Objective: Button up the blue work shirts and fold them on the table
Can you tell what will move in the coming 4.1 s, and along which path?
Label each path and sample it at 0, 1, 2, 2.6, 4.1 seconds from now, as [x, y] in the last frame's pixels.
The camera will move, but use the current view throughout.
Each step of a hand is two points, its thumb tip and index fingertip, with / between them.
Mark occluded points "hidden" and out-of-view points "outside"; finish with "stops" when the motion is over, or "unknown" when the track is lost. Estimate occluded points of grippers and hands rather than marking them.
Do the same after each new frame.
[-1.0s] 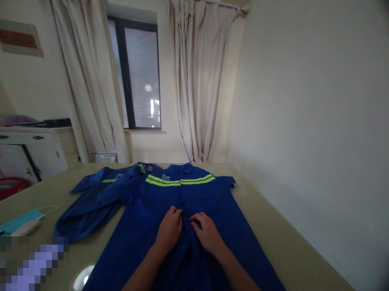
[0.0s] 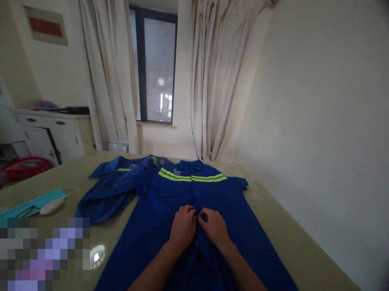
left hand: [193, 214]/[198, 212] [194, 209]/[194, 204] [193, 212]/[199, 209] [194, 217]/[200, 209] [192, 200]/[194, 202]
right hand: [199, 214]/[199, 216] [198, 212]/[197, 211] [202, 209]/[200, 212] [207, 210]/[199, 200] [198, 204]/[196, 206]

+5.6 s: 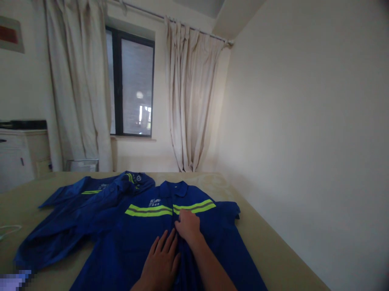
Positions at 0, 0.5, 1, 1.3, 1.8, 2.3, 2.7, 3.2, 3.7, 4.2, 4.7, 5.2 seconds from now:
blue work shirt with reflective stripes: [177, 249] [176, 248] [173, 249] [174, 250] [174, 249] [173, 248] [173, 247] [175, 248] [181, 264] [177, 265] stops
left hand: [178, 254]/[180, 237] [169, 219]/[172, 218] [171, 220]/[174, 220] [171, 221]/[173, 222] [173, 216]/[174, 217] [173, 215]/[174, 216] [173, 215]/[174, 215] [172, 216]/[176, 215] [180, 241]/[180, 227] [172, 214]/[173, 216] [172, 213]/[176, 213] [173, 211]/[176, 213]
right hand: [178, 222]/[178, 218] [178, 224]/[176, 218] [176, 224]/[171, 215] [177, 222]/[175, 223] [176, 221]/[174, 221] [175, 218]/[173, 219] [175, 219]/[173, 218] [180, 215]/[178, 217] [180, 218]/[179, 218] [184, 216]/[179, 213] [178, 214]/[174, 211] [177, 213]/[175, 214]

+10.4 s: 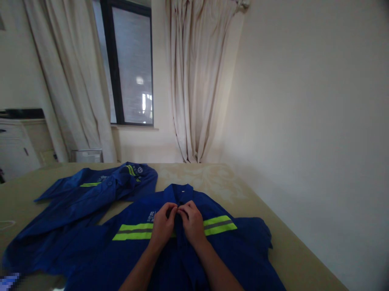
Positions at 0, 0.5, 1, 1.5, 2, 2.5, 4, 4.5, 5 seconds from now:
blue work shirt with reflective stripes: [178, 267] [179, 268] [178, 266] [179, 269] [176, 268] [179, 269] [169, 257] [160, 216] [160, 216]
right hand: [180, 209]/[175, 211] [185, 211]/[181, 210] [183, 211]/[180, 211] [183, 211]/[179, 211] [177, 214]/[174, 215] [182, 210]/[181, 212] [183, 209]/[183, 210] stops

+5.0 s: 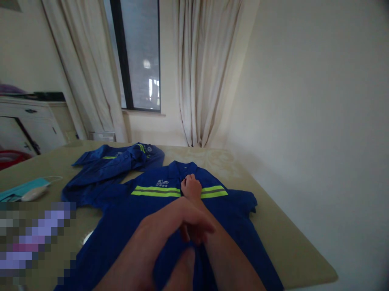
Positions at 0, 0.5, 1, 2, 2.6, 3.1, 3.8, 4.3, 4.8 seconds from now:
blue work shirt with reflective stripes: [171, 245] [188, 207] [183, 190] [184, 205] [153, 144] [131, 162] stops
left hand: [176, 214]/[174, 201] [189, 200]/[187, 187] [185, 176]/[183, 170] [179, 220]/[180, 191] [132, 128]/[128, 117] [152, 188]/[155, 180] [157, 190]/[160, 185] [154, 189]/[151, 182] [154, 188]/[148, 181]
right hand: [185, 180]/[186, 180] [190, 170]/[188, 169] [185, 193]/[187, 182] [191, 205]/[191, 206] [227, 196]/[226, 193] [218, 200]/[217, 198] [189, 190]/[187, 190] [187, 193]/[184, 191] [186, 194]/[184, 191]

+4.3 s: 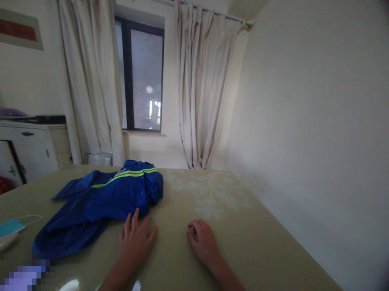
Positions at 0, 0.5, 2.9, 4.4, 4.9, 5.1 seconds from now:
blue work shirt with reflective stripes: [128, 192] [128, 192] [177, 223] [185, 237] [194, 253] [200, 261]
left hand: [152, 228]/[148, 217] [152, 227]/[145, 217] [149, 225]/[150, 225] [146, 250]/[151, 216] unknown
right hand: [191, 233]/[188, 229] [191, 234]/[188, 229] [242, 207]/[227, 203] [217, 287]/[206, 277] [285, 260]/[276, 255] [252, 224]/[244, 214]

